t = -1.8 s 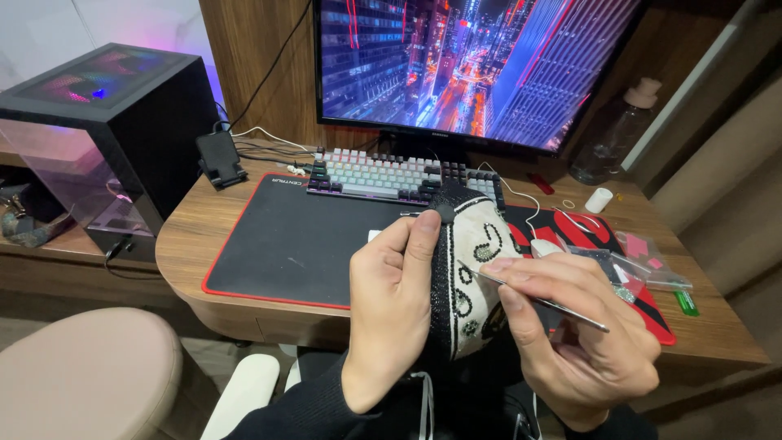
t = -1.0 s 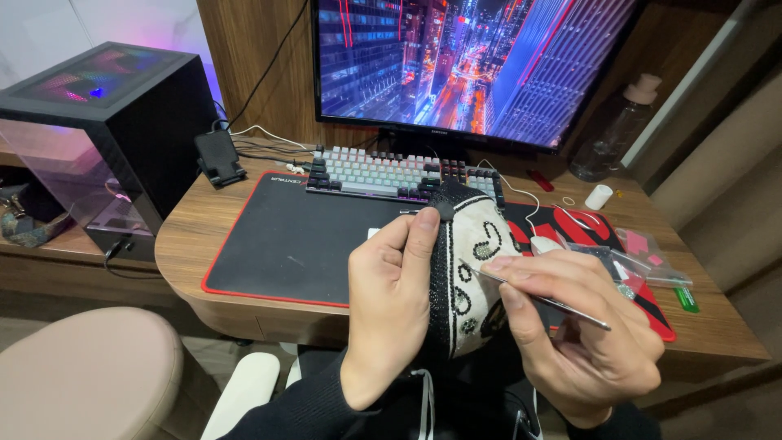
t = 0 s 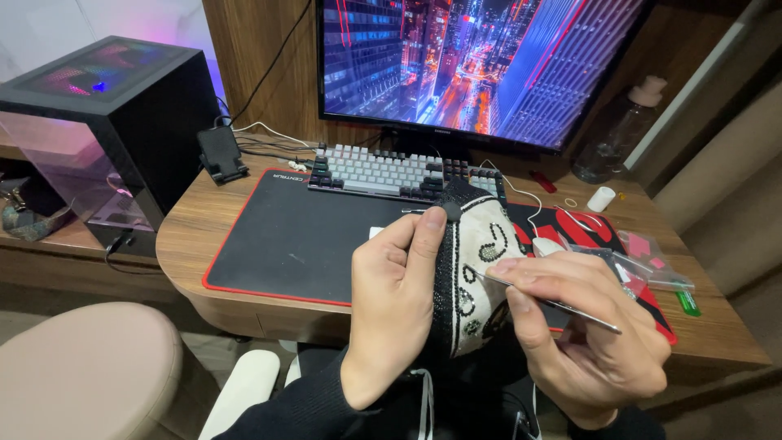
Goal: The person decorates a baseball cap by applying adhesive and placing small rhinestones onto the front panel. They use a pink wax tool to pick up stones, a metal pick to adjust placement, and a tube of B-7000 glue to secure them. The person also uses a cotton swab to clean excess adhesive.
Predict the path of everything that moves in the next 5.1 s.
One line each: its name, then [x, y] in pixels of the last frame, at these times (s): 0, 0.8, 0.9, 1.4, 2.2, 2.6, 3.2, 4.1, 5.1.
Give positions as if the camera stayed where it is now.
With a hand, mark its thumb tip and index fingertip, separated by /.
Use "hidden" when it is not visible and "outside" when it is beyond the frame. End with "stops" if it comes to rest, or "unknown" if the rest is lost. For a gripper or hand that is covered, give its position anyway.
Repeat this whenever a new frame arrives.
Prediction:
black and white baseball cap: [474, 279] [472, 281] [472, 282] [475, 286] [478, 286] [479, 292] [462, 314] [465, 310] [474, 307]
slim metal pick (tweezers): [552, 303] [561, 304] [558, 305] [559, 311] [560, 311] [569, 309] [545, 300] [545, 296] [560, 295]
left hand: [435, 213]/[415, 270] [436, 215]/[417, 271] [436, 216]/[417, 273] [443, 217]/[416, 273] [446, 216]/[421, 273] [449, 215]/[417, 273] [445, 203]/[413, 258] [451, 199]/[419, 253] [458, 198]/[423, 252]
right hand: [513, 275]/[520, 282] [525, 280]/[535, 285] [523, 283]/[535, 287] [520, 286]/[533, 292] [520, 285]/[532, 293] [532, 286]/[545, 291] [516, 282]/[524, 285] [515, 279]/[523, 279] [528, 274]/[534, 279]

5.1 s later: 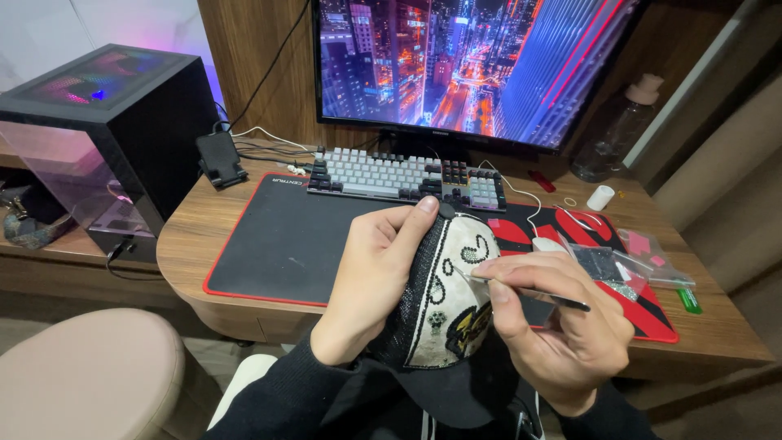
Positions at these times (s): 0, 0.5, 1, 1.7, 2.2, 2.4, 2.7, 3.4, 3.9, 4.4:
black and white baseball cap: [448, 306] [456, 304] [422, 279] [427, 267] [442, 263] [455, 265] [472, 250] [375, 209] [354, 213] [393, 226]
slim metal pick (tweezers): [533, 292] [639, 253] [562, 250] [517, 248] hidden hidden hidden [534, 230] stops
left hand: [432, 199]/[398, 252] [432, 192]/[405, 246] [400, 181]/[404, 208] [414, 163]/[412, 194] [412, 156]/[417, 185] [414, 160]/[418, 188] [416, 164]/[419, 193] [339, 109]/[344, 135] [293, 100]/[297, 138] [367, 120]/[378, 156]
right hand: [497, 272]/[504, 277] [596, 234]/[596, 242] [536, 233]/[527, 227] [520, 235]/[511, 225] [485, 211]/[453, 220] [486, 218]/[466, 222] [520, 191]/[500, 196] [562, 207]/[565, 202] [481, 262]/[434, 247] [440, 254]/[426, 257]

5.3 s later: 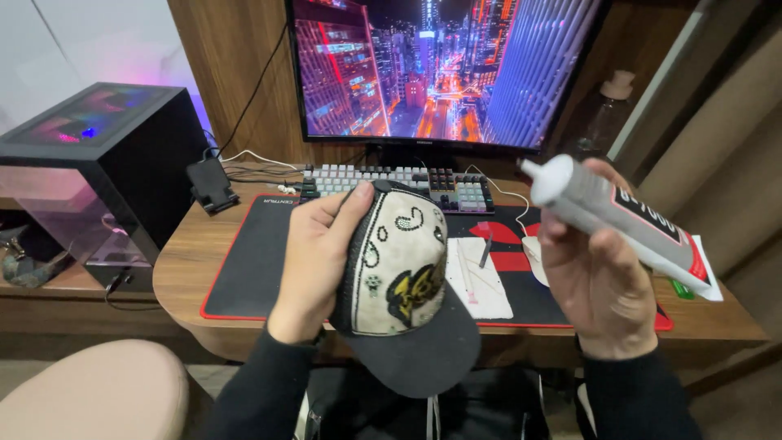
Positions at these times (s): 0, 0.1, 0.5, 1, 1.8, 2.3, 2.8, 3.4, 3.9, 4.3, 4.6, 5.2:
black and white baseball cap: [401, 284] [413, 286] [437, 285] [451, 290] [455, 298] [459, 284] [465, 287] stops
B-7000 glue tube: [623, 226] [624, 243] [633, 241] [631, 267] [649, 265] [627, 268] [642, 255] [650, 258] [647, 261] [650, 257] stops
left hand: [370, 187]/[382, 225] [377, 191]/[380, 234] [397, 192]/[402, 232] [412, 203]/[406, 251] [415, 202]/[417, 246] [431, 207]/[409, 254] [436, 207]/[407, 255] [441, 206]/[410, 254] stops
right hand: [593, 232]/[592, 167] [598, 256]/[597, 190] [580, 256]/[538, 212] [511, 269]/[511, 245] [548, 259]/[537, 244] [502, 260]/[512, 252] [513, 257]/[521, 251] [516, 263]/[521, 250] [513, 262]/[515, 250] [521, 258]/[515, 249] stops

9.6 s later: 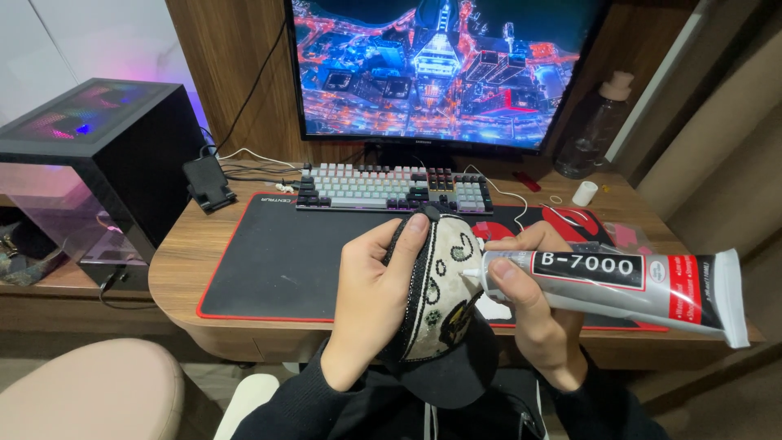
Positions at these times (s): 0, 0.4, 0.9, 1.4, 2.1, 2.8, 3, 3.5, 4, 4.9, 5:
B-7000 glue tube: [607, 282] [610, 285] [610, 284] [614, 283] [616, 279] [617, 277] [618, 277] [619, 274] [623, 267] stops
right hand: [501, 265]/[498, 258] [501, 264]/[498, 259] [502, 263]/[500, 260] [504, 262]/[503, 260] [506, 261]/[504, 260] [510, 253]/[506, 256] [510, 253]/[509, 256] [510, 250]/[510, 253] stops

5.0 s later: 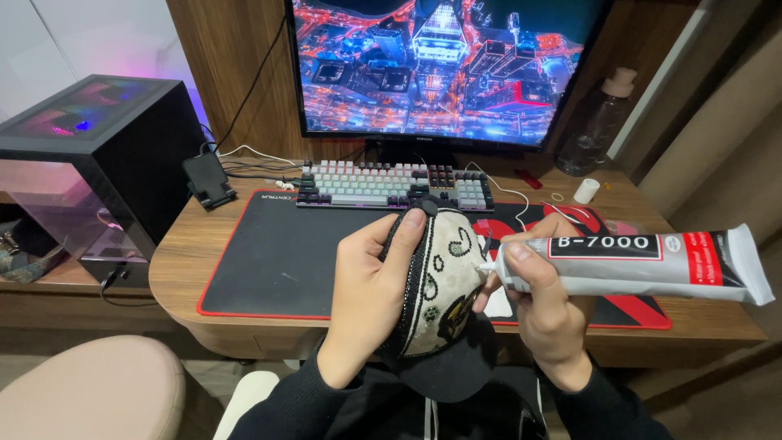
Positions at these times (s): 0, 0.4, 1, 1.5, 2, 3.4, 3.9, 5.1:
black and white baseball cap: [440, 297] [438, 297] [431, 296] [276, 223] [230, 218] [288, 225] [311, 230] [422, 261]
B-7000 glue tube: [626, 264] [621, 268] [596, 238] [511, 207] [440, 274] [402, 301] [402, 301] hidden
cotton swab: hidden hidden hidden hidden hidden [493, 279] [491, 275] [479, 254]
left hand: [417, 214]/[385, 265] [417, 213]/[384, 263] [397, 200]/[391, 249] [180, 140]/[179, 214] [98, 137]/[105, 222] [184, 138]/[205, 201] [218, 141]/[233, 201] [364, 216]/[357, 274]
right hand: [513, 244]/[512, 255] [508, 255]/[509, 266] [633, 209]/[558, 222] [488, 232]/[516, 149] [411, 249]/[420, 211] [491, 236]/[492, 238] [492, 276]/[493, 278] [481, 262]/[493, 255]

